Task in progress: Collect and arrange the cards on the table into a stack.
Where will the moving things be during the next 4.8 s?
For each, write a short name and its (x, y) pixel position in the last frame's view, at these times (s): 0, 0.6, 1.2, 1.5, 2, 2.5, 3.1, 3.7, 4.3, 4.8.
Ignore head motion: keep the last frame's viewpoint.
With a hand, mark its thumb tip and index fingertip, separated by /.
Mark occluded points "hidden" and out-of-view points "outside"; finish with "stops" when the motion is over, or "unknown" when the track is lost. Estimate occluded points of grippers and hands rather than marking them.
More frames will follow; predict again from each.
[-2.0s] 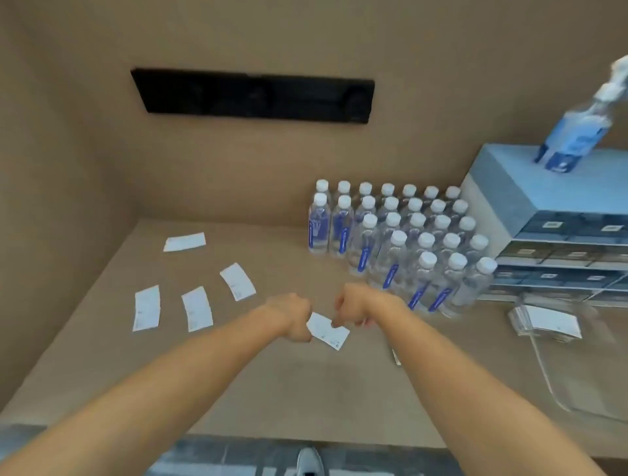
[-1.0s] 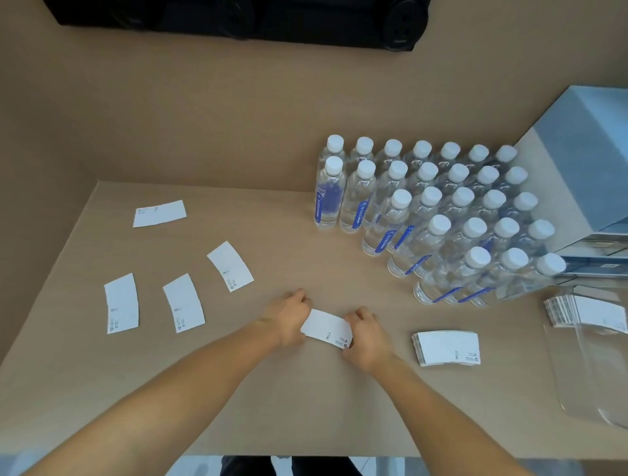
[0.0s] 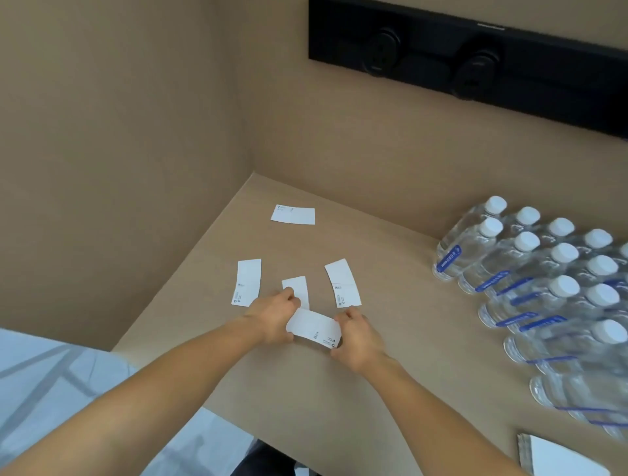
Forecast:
white card: (315, 328) (300, 291) (295, 296) (295, 299) (302, 312) (308, 335) stops
white card: (247, 282) (247, 282) (247, 282) (247, 282) (247, 282) (247, 282) (247, 282) (246, 284) (248, 292) (268, 293)
left hand: (292, 329)/(293, 306) (276, 283)/(289, 272) (279, 276)/(304, 273) (282, 280)/(305, 279) (283, 312)/(286, 296) (288, 337)/(290, 316) (230, 277)/(239, 267) (239, 271)/(263, 263) (231, 290)/(241, 274) (249, 294)/(258, 278)
right hand: (336, 345)/(337, 322) (312, 316)/(324, 300) (288, 319)/(310, 315) (291, 323)/(310, 315) (321, 335)/(328, 319) (329, 357)/(333, 331) (267, 298)/(278, 289) (230, 299)/(256, 291) (252, 315)/(265, 295) (284, 315)/(291, 294)

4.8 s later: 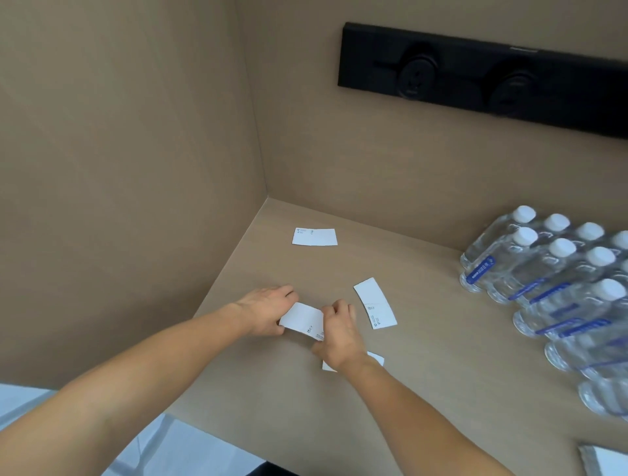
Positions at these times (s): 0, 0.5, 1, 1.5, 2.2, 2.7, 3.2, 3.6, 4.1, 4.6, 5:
white card: (303, 320) (346, 331) (361, 349) (356, 356) (355, 358) (352, 361) stops
left hand: (284, 323)/(290, 305) (323, 332)/(326, 313) (336, 351)/(338, 331) (328, 351)/(327, 327) (322, 340)/(323, 337) (337, 363)/(338, 355) (323, 360)/(324, 354) (333, 364)/(335, 354) (335, 369)/(335, 357) (349, 333)/(356, 312) (363, 289)/(376, 282)
right hand: (322, 341)/(325, 318) (364, 350)/(364, 321) (378, 368)/(379, 338) (381, 372)/(377, 345) (394, 368)/(384, 372) (373, 373)/(371, 356) (378, 380)/(376, 366) (376, 374)/(370, 354) (382, 372)/(380, 353) (381, 332)/(388, 319) (374, 313)/(388, 305)

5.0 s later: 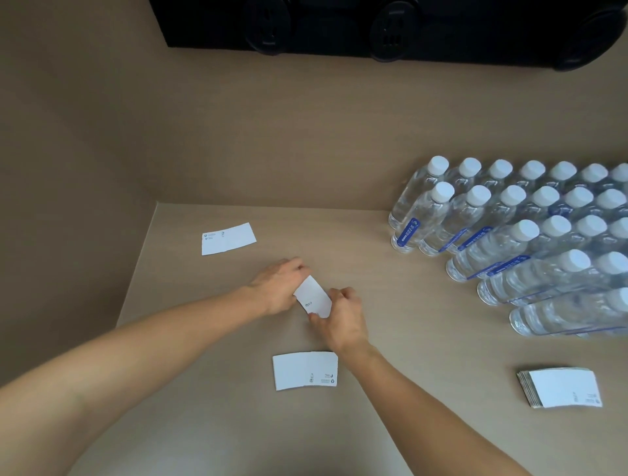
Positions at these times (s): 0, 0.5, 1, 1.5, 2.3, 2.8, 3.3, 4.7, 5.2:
white card: (313, 296) (313, 301) (312, 303) (303, 306) (296, 334) (306, 356) (306, 361) stops
left hand: (295, 288)/(308, 275) (290, 290)/(304, 277) (288, 305)/(292, 286) (278, 321)/(281, 297) (275, 358)/(274, 325) (287, 381)/(285, 347) (287, 382)/(289, 357) (280, 392)/(279, 360) (249, 321)/(241, 296)
right hand: (313, 312)/(327, 296) (324, 327)/(333, 311) (329, 326)/(333, 303) (329, 328)/(328, 299) (327, 355)/(320, 324) (334, 376)/(330, 343) (331, 366)/(330, 365) (331, 379)/(325, 357) (271, 321)/(279, 295)

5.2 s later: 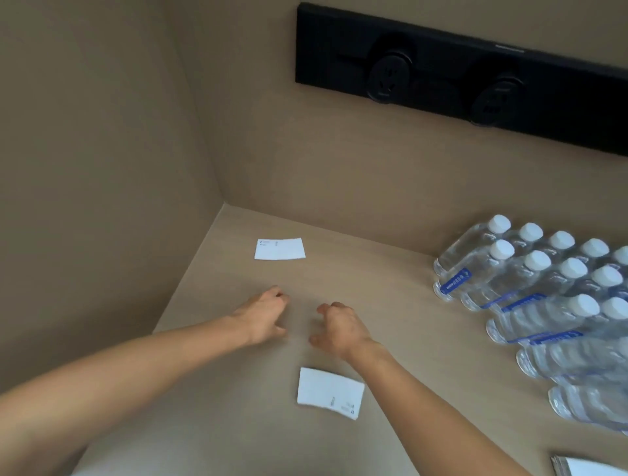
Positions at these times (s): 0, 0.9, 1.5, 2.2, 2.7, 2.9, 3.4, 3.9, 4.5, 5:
white card: (280, 249) (277, 252) (278, 290) (288, 317) (309, 326) (313, 327) (321, 325) (351, 355) (345, 372) (330, 390)
left hand: (288, 330)/(284, 305) (255, 257)/(266, 244) (262, 302)/(261, 289) (290, 332)/(286, 313) (309, 322)/(310, 317) (310, 319)/(309, 325) (295, 316)/(288, 312) (326, 353)/(322, 343) (320, 388)/(321, 355) (307, 404)/(306, 383)
right hand: (311, 335)/(320, 313) (300, 261)/(293, 243) (303, 290)/(297, 276) (298, 339)/(310, 313) (320, 316)/(324, 325) (330, 313)/(335, 314) (337, 345)/(336, 343) (371, 372)/(378, 353) (366, 396)/(365, 373) (353, 407)/(357, 383)

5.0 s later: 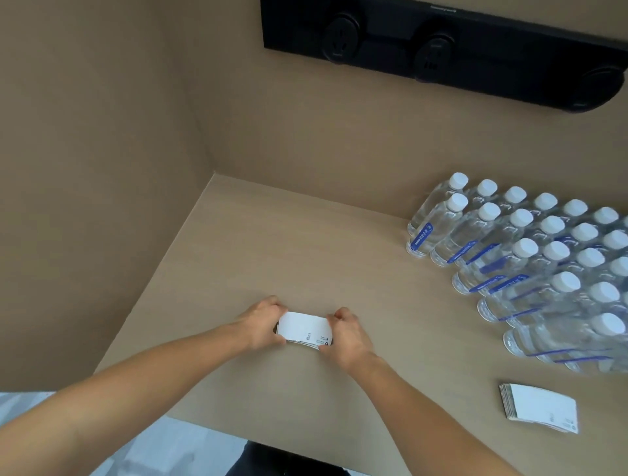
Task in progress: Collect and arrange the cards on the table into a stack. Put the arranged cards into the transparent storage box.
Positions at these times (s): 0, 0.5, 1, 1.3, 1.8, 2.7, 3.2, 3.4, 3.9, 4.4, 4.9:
white card: (304, 328) (306, 328) (308, 327) (308, 329) (310, 335) (523, 388) (566, 403) (560, 396) (545, 397) (551, 400) (555, 402)
left hand: (283, 338)/(284, 323) (291, 334)/(278, 317) (288, 327)/(284, 324) (285, 338)/(290, 321) (286, 341)/(290, 323) (501, 400)/(489, 366) (548, 420)/(529, 383) (541, 414)/(525, 378) (526, 412)/(510, 381) (548, 366)/(506, 376) (542, 391)/(508, 383)
right hand: (323, 341)/(329, 323) (322, 344)/(337, 324) (326, 339)/(331, 331) (329, 344)/(330, 317) (331, 350)/(334, 331) (547, 418)/(544, 387) (590, 432)/(581, 398) (583, 424)/(574, 392) (572, 422)/(563, 396) (580, 400)/(579, 386) (575, 406)/(576, 397)

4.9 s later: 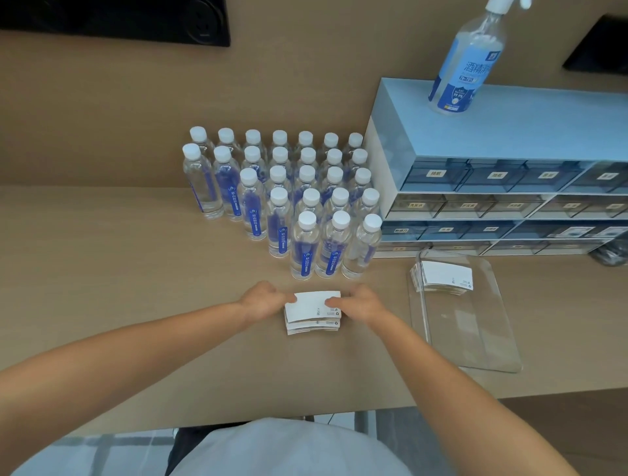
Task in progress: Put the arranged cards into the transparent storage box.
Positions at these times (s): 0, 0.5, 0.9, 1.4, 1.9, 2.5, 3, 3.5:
white card: (313, 305) (315, 308) (314, 311) (314, 314) (312, 317) (316, 329) (417, 331) (468, 304)
stack of white cards: (313, 326) (315, 325) (314, 327) (313, 329) (312, 331) (315, 344) (412, 350) (468, 319)
left hand: (293, 298)/(278, 302) (297, 331)/(300, 301) (296, 335)/(297, 304) (302, 323)/(301, 307) (298, 288)/(297, 300) (295, 332)/(294, 328) (393, 325)/(394, 322) (448, 301)/(438, 298)
right hand: (325, 302)/(337, 297) (328, 335)/(321, 298) (332, 324)/(326, 305) (325, 335)/(325, 307) (326, 303)/(332, 309) (332, 335)/(336, 329) (438, 342)/(448, 341) (487, 307)/(493, 305)

